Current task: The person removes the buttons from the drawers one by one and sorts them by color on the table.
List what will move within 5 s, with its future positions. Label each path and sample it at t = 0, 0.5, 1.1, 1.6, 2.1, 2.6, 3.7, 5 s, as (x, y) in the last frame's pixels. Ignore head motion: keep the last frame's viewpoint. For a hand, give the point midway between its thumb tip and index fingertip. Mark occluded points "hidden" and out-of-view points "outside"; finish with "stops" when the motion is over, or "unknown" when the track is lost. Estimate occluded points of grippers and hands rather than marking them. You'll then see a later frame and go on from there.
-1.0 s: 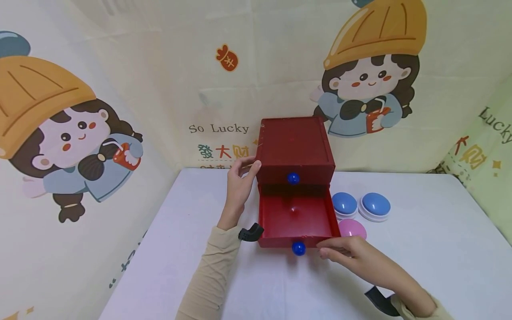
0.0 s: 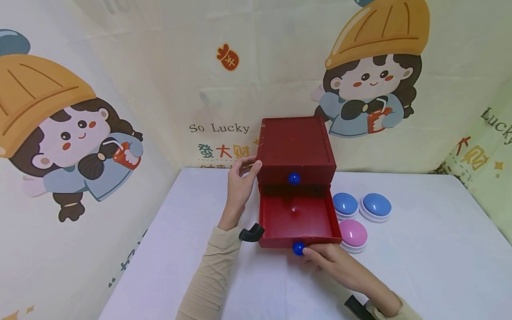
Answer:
red drawer with blue knob: (298, 223) (299, 223) (298, 224) (298, 223) (298, 222) (298, 220) (298, 216) (296, 210)
right hand: (302, 257) (298, 256) (297, 256) (297, 256) (296, 254) (297, 252) (297, 243) (295, 231)

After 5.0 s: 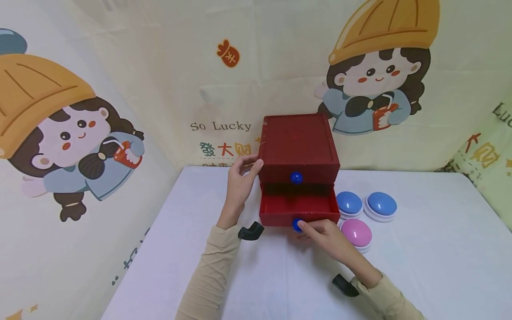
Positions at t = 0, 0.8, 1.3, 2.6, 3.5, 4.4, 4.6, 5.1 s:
red drawer with blue knob: (298, 211) (297, 205) (297, 203) (297, 198) (296, 194) stops
right hand: (297, 232) (295, 226) (295, 221) (294, 211) (293, 204) (294, 199) (296, 200) (306, 202)

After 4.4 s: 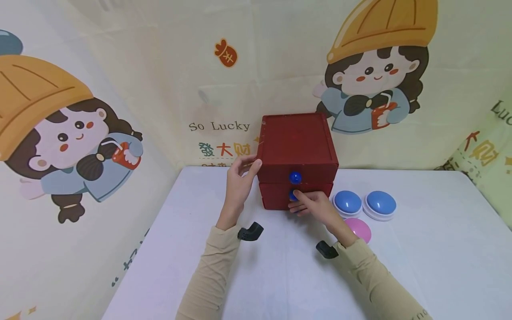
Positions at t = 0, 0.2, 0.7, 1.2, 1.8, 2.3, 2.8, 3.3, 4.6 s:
right hand: (293, 199) (295, 199) (305, 201) (306, 206) (300, 208) (296, 211) (294, 212) (294, 213) (294, 223)

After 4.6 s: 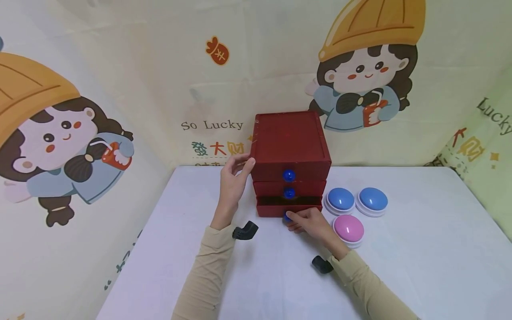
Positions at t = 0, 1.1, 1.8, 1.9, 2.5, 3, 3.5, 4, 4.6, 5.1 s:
red drawer with blue knob: (290, 207) (289, 211) (289, 213) (289, 214) (289, 217) (290, 218) (291, 219) (290, 221) stops
right hand: (288, 221) (288, 227) (288, 233) (287, 234) (288, 237) (288, 240) (288, 242) (288, 246) (288, 250) (289, 252)

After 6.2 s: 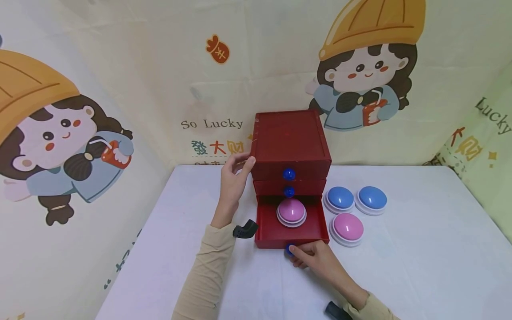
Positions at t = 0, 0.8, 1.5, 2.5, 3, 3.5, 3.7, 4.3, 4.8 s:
right hand: (290, 256) (290, 260) (293, 259) (305, 253) (308, 244) (308, 230) (307, 226) (303, 219) (298, 216)

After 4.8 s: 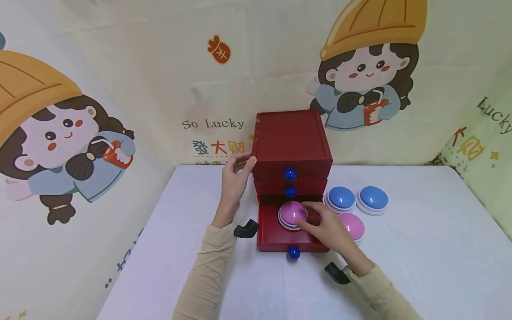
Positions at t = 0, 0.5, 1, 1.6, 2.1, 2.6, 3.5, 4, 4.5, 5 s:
pink button with white base: (293, 215) (293, 215) (293, 215) (293, 215) (292, 215) (292, 216) (293, 217) (296, 218) (301, 218) (309, 218)

